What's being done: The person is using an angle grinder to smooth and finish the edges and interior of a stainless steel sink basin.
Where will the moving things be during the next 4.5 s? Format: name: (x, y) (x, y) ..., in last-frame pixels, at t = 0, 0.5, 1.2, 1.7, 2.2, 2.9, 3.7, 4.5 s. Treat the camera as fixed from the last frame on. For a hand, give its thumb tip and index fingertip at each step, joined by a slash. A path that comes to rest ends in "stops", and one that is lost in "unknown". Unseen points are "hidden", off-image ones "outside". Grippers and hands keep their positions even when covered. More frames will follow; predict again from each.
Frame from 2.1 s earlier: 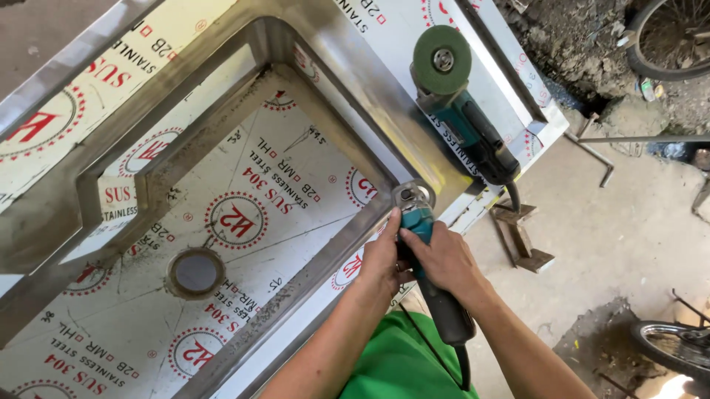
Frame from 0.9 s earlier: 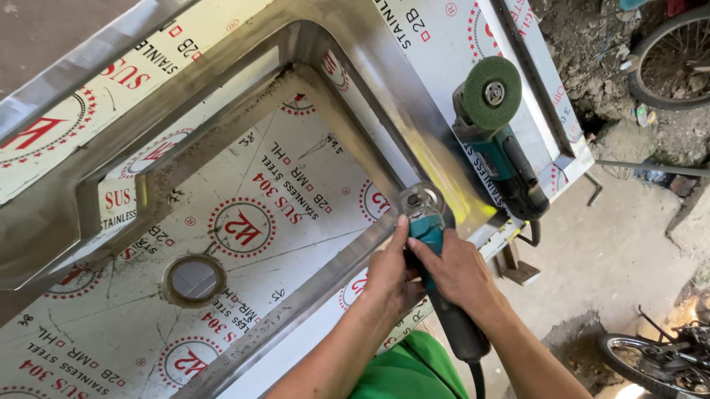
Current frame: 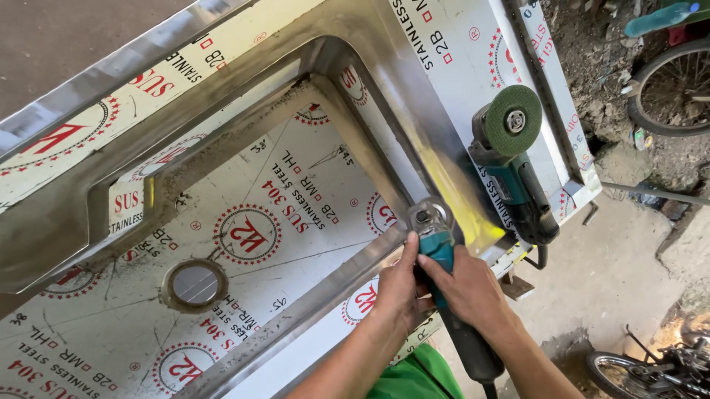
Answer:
teal corded angle grinder with red switch: (447, 283) (419, 215) (370, 123) (360, 114) (358, 111) (330, 104) (285, 118) (299, 178)
left hand: (410, 233)/(430, 253) (376, 173)/(400, 202) (310, 78)/(351, 108) (295, 69)/(337, 94) (295, 83)/(344, 96) (274, 105)/(321, 100) (231, 137)/(278, 115) (239, 191)/(283, 174)
right hand: (421, 258)/(452, 263) (391, 197)/(426, 200) (328, 101)/(375, 108) (316, 91)/(365, 94) (316, 102)/(366, 86) (294, 118)/(334, 83) (254, 145)/(286, 106) (267, 196)/(300, 157)

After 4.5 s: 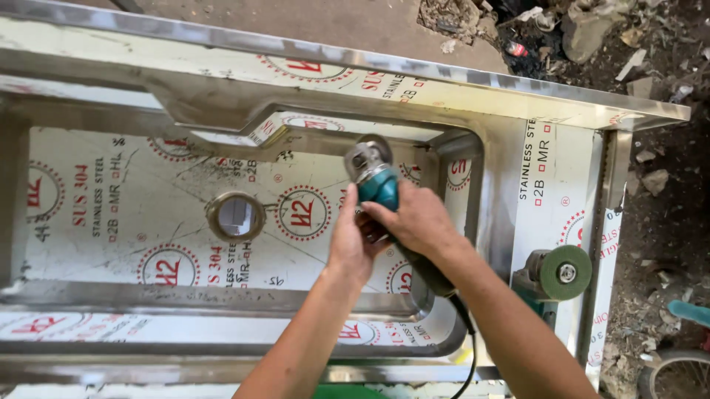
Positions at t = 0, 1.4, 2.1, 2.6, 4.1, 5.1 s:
teal corded angle grinder with red switch: (392, 212) outside (393, 370) (412, 263) (372, 139) (378, 176)
left hand: (348, 191)/(380, 202) outside outside (195, 313)/(176, 304) (233, 187)/(213, 199) (210, 219)/(199, 235)
right hand: (367, 207)/(401, 200) outside/(297, 389) (395, 367)/(383, 339) (399, 258)/(404, 241) (363, 131)/(364, 122) (378, 151)/(371, 156)

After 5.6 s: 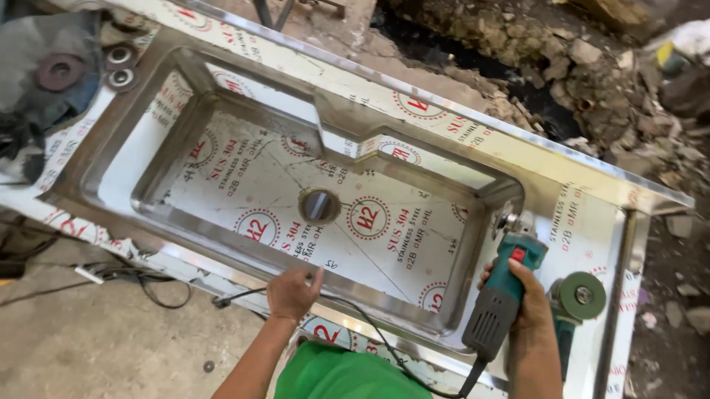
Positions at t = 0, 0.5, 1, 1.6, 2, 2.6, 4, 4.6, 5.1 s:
teal corded angle grinder with red switch: (505, 284) (509, 263) (497, 244) (505, 214) (505, 219) (503, 215) (437, 183) (426, 178) (474, 197)
left hand: (321, 269)/(309, 279) (505, 305)/(497, 301) (504, 282)/(490, 276) (485, 189)/(505, 214) (484, 196)/(507, 230) (480, 204)/(503, 223) (412, 171)/(436, 185) (400, 169)/(423, 183) (448, 183)/(470, 199)
right hand: (511, 261)/(491, 264) (510, 250)/(500, 247) (512, 230)/(494, 245) (496, 228)/(521, 216) (491, 228)/(518, 222) (491, 226)/(516, 217) (426, 193)/(447, 181) (417, 187)/(435, 175) (464, 205)/(485, 196)

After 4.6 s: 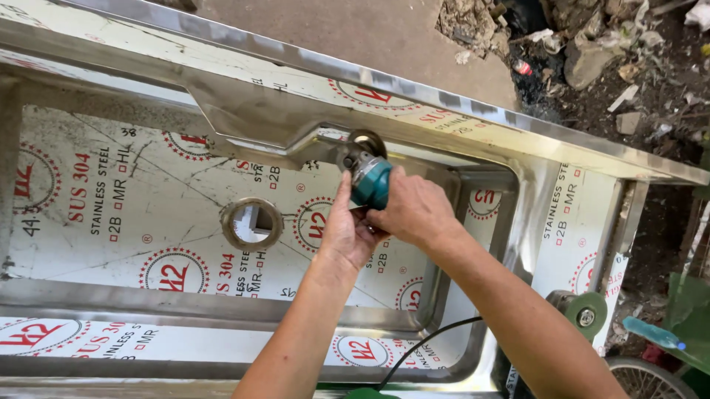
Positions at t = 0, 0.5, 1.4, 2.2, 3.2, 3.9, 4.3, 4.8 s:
teal corded angle grinder with red switch: (384, 193) (453, 211) (488, 226) (414, 199) (427, 204) (502, 243) (444, 324) (400, 375)
left hand: (343, 177)/(379, 190) (416, 189)/(446, 205) (453, 206)/(485, 220) (372, 187)/(415, 197) (381, 192)/(425, 200) (469, 217)/(499, 237) (415, 307)/(410, 320) outside
right hand: (371, 219)/(399, 189) (439, 232)/(468, 212) (473, 248)/(507, 227) (402, 225)/(429, 196) (414, 229)/(439, 198) (485, 264)/(517, 249) (438, 304)/(435, 296) (413, 349)/(395, 341)

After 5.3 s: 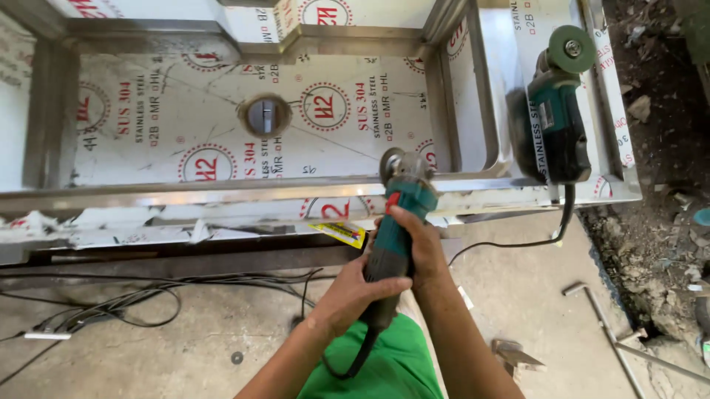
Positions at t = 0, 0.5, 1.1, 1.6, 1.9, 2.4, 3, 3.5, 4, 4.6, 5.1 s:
teal corded angle grinder with red switch: (396, 235) (339, 306) (333, 322) (332, 310) (333, 309) (321, 286) (378, 56) (250, 63) (220, 73) stops
left hand: (405, 283)/(399, 275) (352, 375)/(344, 339) (339, 397)/(332, 360) (340, 387)/(335, 345) (342, 390)/(337, 335) (339, 361)/(330, 293) (195, 299)/(202, 296) (181, 160)/(179, 174) (192, 46)/(220, 70) (190, 38)/(222, 65) (194, 43)/(224, 67)
right hand: (400, 209)/(389, 214) (335, 288)/(333, 277) (329, 303)/(326, 292) (333, 288)/(326, 284) (332, 289)/(327, 284) (327, 291)/(310, 269) (372, 58)/(366, 53) (244, 87)/(256, 61) (214, 91)/(239, 75) (208, 83)/(235, 68) (207, 88)/(235, 74)

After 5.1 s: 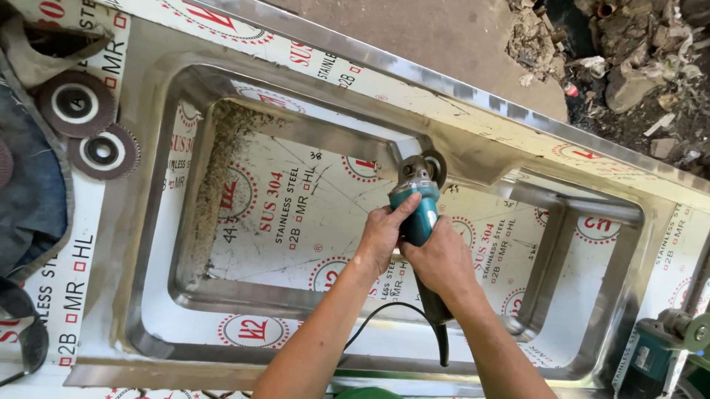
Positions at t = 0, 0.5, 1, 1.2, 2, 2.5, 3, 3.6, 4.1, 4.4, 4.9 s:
teal corded angle grinder with red switch: (423, 228) (418, 220) (416, 218) (398, 211) (307, 183) (397, 212) (321, 185) (223, 154) (232, 153) (268, 165) (346, 191)
left hand: (415, 197)/(421, 213) (409, 187)/(416, 203) (399, 191)/(414, 199) (377, 187)/(394, 190) (276, 161)/(303, 166) (375, 189)/(391, 195) (295, 164)/(318, 169) (176, 133)/(213, 132) (189, 134)/(222, 130) (230, 145)/(260, 145) (317, 167)/(340, 169)
right hand: (403, 244)/(434, 233) (398, 236)/(431, 225) (401, 237)/(430, 215) (383, 235)/(412, 207) (297, 212)/(325, 176) (384, 237)/(409, 209) (311, 213)/(337, 183) (218, 185)/(245, 148) (231, 186)/(257, 149) (256, 195)/(289, 159) (338, 219)/(364, 191)

